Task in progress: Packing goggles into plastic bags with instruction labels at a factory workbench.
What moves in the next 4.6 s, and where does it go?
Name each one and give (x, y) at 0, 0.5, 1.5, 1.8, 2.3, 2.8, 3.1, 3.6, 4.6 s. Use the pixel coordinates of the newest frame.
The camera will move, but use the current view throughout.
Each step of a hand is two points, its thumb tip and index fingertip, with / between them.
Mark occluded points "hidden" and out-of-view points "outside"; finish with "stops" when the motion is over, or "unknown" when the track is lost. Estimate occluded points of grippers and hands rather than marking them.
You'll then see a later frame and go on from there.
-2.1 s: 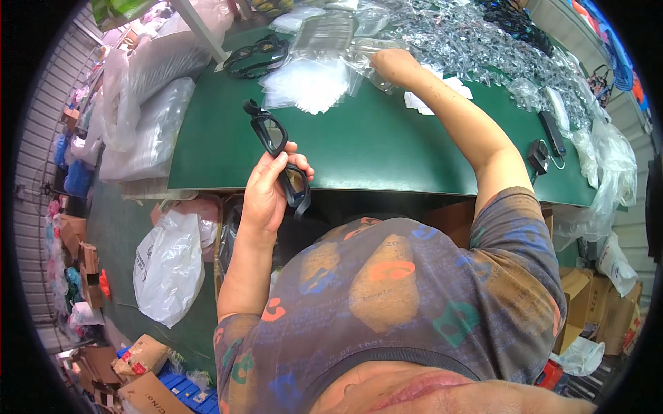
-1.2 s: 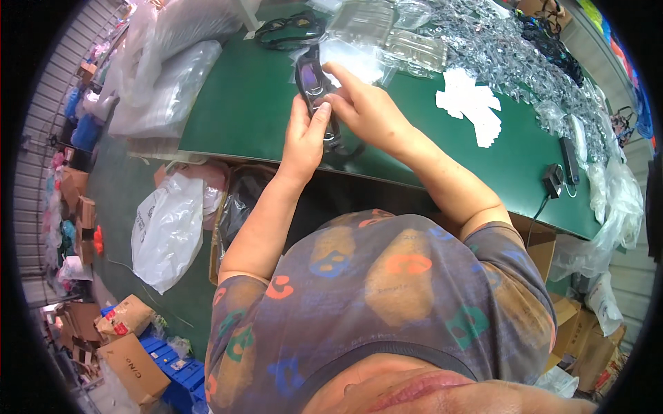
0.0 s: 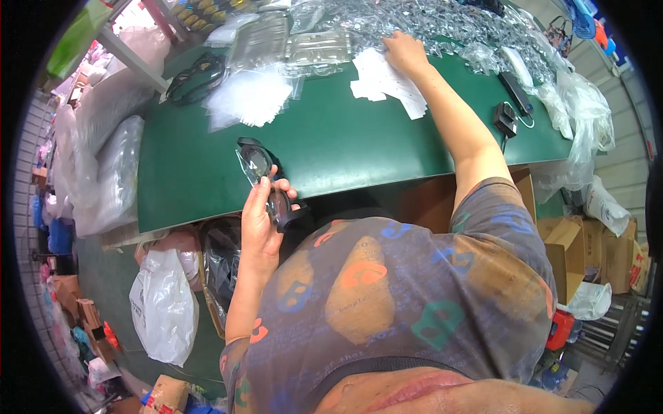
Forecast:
black mirrored swim goggles: (267, 182) (275, 161) (280, 169) (286, 170) (284, 168) (291, 164) (285, 165) (251, 161) (260, 163)
clear plastic goggle insert: (261, 181) (271, 160) (277, 168) (283, 168) (280, 166) (265, 166) (254, 165) (236, 165) (248, 168)
small clear accessory packet: (387, 41) (295, 115) (289, 189) (291, 187) (288, 186) hidden hidden hidden hidden
white instruction label: hidden hidden (411, 98) (410, 96) (406, 80) (283, 173) (285, 165) (243, 162) (256, 170)
left hand: (262, 178)/(276, 169) (274, 158)/(282, 154) (283, 177)/(291, 161) (295, 178)/(299, 169) (286, 173)/(295, 169) (259, 163)/(288, 149) (290, 172)/(288, 151) (249, 180)/(260, 154) (255, 173)/(265, 157)
right hand: (390, 50)/(388, 45) (319, 110)/(313, 99) (396, 87)/(402, 79) (398, 85)/(405, 86) (408, 71)/(409, 66) (281, 167)/(288, 160) (281, 160)/(289, 157) (287, 152)/(274, 176) (236, 124)/(231, 107)

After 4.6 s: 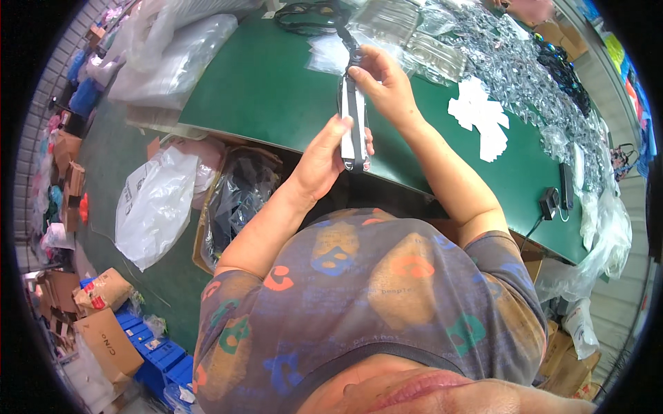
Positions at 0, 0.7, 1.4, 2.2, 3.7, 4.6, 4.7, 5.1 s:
black mirrored swim goggles: (354, 119) (321, 183) (329, 183) (365, 105) (418, 92) (376, 94) (375, 95) (388, 93)
white instruction label: (352, 122) (320, 183) (332, 180) (383, 117) hidden (388, 115) hidden hidden
clear zip plastic bag: hidden hidden hidden (374, 60) (353, 125) (343, 107) (345, 105) (353, 117)
left hand: (352, 124)/(364, 116) (316, 143)/(350, 168) (334, 158)/(351, 168) (360, 108)/(367, 96) (333, 155)/(336, 147) (350, 129)/(352, 125) (352, 130)/(355, 127) (326, 107)/(327, 103)
right hand: (351, 73)/(353, 56) (373, 159)/(349, 167) (353, 173)/(338, 153) (365, 139)/(363, 127) (405, 79)/(405, 75) (364, 128)/(361, 112) (365, 129)/(362, 111) (375, 118)/(380, 94)

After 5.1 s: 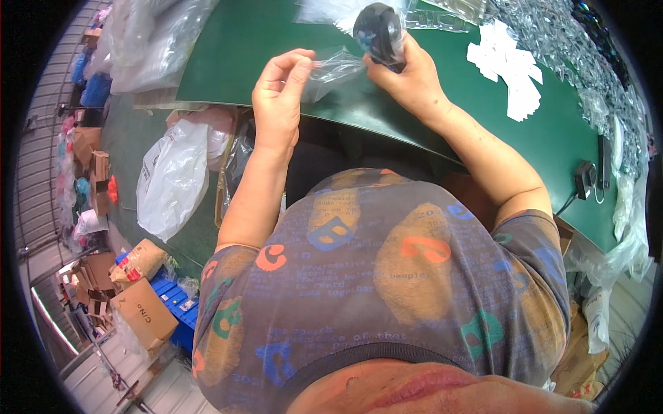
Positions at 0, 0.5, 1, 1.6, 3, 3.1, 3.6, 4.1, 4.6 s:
black mirrored swim goggles: (381, 37) (367, 49) (343, 76) (358, 78) (329, 61) (329, 61) (334, 43) (335, 46) (341, 41)
clear zip plastic bag: (334, 71) (325, 65) (288, 40) (323, 20) (311, 36) (311, 36) (318, 24) (322, 30) (334, 37)
left hand: (305, 63)/(307, 59) (305, 59)/(308, 55) (316, 62)/(310, 61) (331, 67)/(327, 64) (309, 44)/(324, 45) (313, 44)/(327, 47) (323, 56)/(322, 53) (325, 59)/(326, 55) (366, 86)/(359, 81)
right hand: (368, 67)/(372, 40) (356, 81)/(363, 50) (356, 97)/(368, 76) (355, 61)/(344, 82) (351, 89)/(346, 50) (351, 92)/(342, 51) (353, 69)/(343, 50) (354, 71)/(353, 47) (364, 58)/(373, 63)

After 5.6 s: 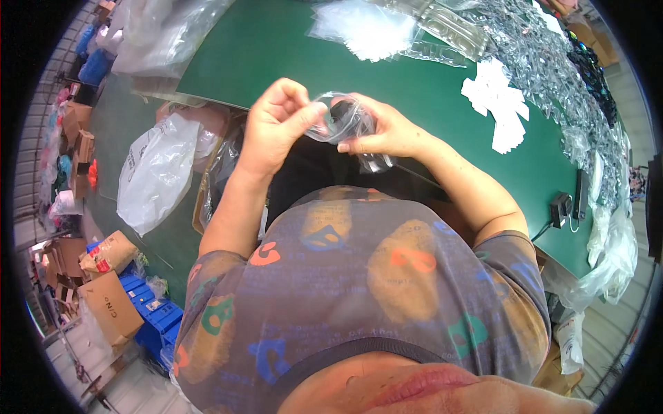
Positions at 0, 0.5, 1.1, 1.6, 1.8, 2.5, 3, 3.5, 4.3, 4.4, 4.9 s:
black mirrored swim goggles: (352, 126) (352, 123) (350, 123) (350, 120) (352, 119) (353, 120) (354, 121) (354, 127) (333, 152) (333, 154) (329, 157)
clear zip plastic bag: (347, 126) (340, 122) (348, 117) (347, 116) (343, 114) (347, 115) (351, 116) (354, 120) (333, 145) (333, 147) (328, 149)
left hand: (318, 110)/(305, 106) (305, 77)/(305, 71) (337, 98)/(334, 97) (347, 89)/(339, 85) (318, 90)/(311, 79) (298, 122)/(299, 105) (342, 131)/(342, 109) (337, 109)/(343, 105) (327, 119)/(328, 115) (327, 120)/(328, 116) (323, 128)/(322, 108)
right hand: (344, 153)/(330, 109) (342, 148)/(333, 104) (336, 160)/(336, 95) stops

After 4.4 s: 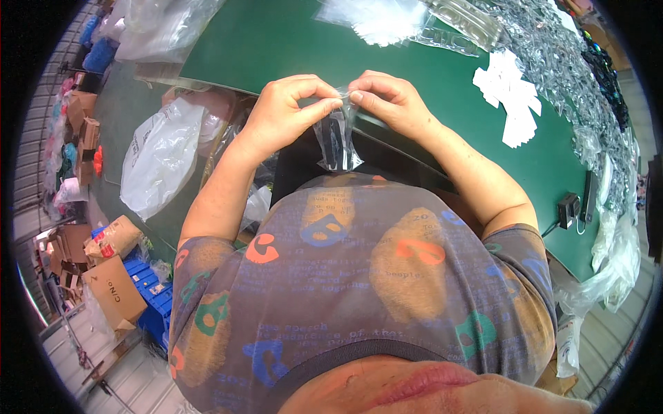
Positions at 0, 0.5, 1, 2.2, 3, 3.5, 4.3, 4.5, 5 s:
black mirrored swim goggles: (337, 140) (332, 143) (329, 141) (327, 153) (329, 152) (329, 153) (333, 154) (336, 155) (337, 157)
white instruction label: (343, 150) (341, 156) (337, 155) (335, 163) (336, 163) (336, 163) (340, 163) stops
clear zip plastic bag: (337, 132) (331, 134) (329, 133) (328, 142) (330, 142) (330, 142) (335, 143) (337, 146) (340, 148)
left hand: (331, 105)/(332, 101) (327, 113)/(326, 92) (321, 114)/(325, 97) (322, 111)/(324, 92) (325, 110)/(327, 91) (327, 109)/(328, 90) (339, 110)/(336, 86) (345, 115)/(341, 88) (350, 118)/(343, 87)

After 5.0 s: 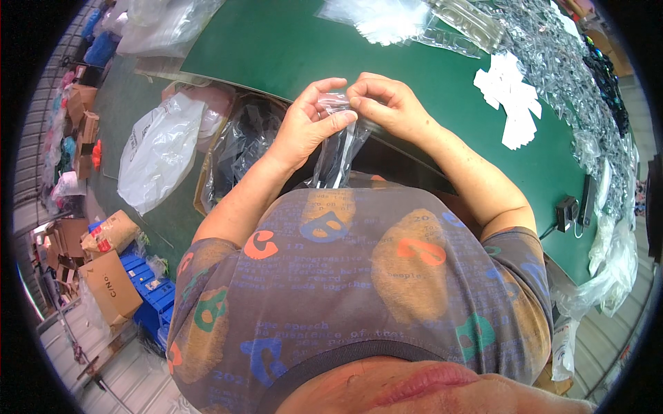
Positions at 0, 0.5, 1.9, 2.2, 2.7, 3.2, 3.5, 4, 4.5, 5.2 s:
black mirrored swim goggles: (336, 154) (337, 157) (340, 152) (332, 154) (330, 166) (562, 260) (545, 318) hidden hidden hidden
clear zip plastic bag: (339, 145) (340, 148) (342, 145) (331, 146) (329, 159) (565, 261) (545, 318) hidden hidden hidden
black mirrored swim goggles: hidden hidden hidden outside outside outside outside outside outside (347, 86)
left hand: (350, 115)/(344, 84) (358, 122)/(348, 84) (369, 131)/(350, 70) (341, 134)/(331, 106) (318, 148)/(311, 141) (318, 77)/(313, 73) (336, 75)/(333, 71) (327, 76)/(323, 71) (327, 67)/(322, 64) (293, 86)/(290, 20)
right hand: (353, 104)/(351, 102) (354, 103)/(353, 103) (361, 114)/(357, 104) (345, 109)/(343, 104) (361, 140)/(346, 134) (585, 280)/(583, 274) (540, 323)/(539, 323) (494, 5)/outside outside (311, 51)/(316, 23)

